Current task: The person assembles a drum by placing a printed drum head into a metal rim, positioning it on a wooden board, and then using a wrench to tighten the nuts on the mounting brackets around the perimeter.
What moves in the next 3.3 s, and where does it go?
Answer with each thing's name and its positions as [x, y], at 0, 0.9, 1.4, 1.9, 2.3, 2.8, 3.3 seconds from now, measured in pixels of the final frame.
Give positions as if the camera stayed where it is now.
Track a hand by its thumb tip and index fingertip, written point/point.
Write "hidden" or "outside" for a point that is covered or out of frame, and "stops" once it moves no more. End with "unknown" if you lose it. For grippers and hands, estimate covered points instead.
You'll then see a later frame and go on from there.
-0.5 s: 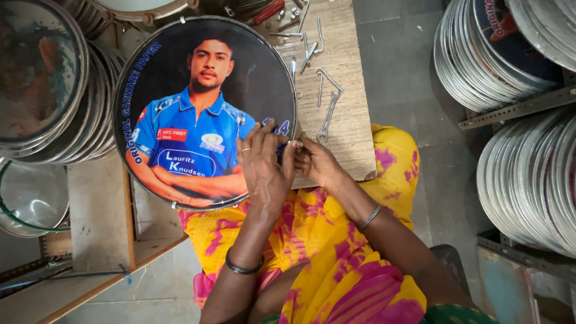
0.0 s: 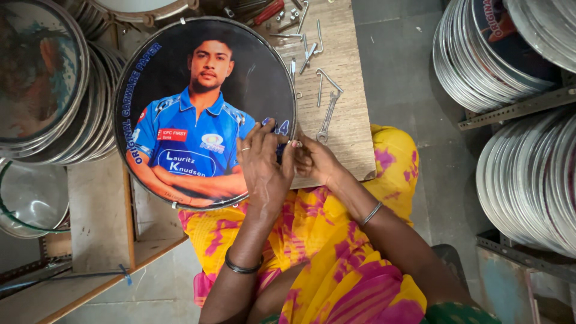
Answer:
right hand: [302, 131]/[300, 149] [303, 134]/[298, 142] [305, 141]/[301, 142] [301, 148]/[299, 140] stops

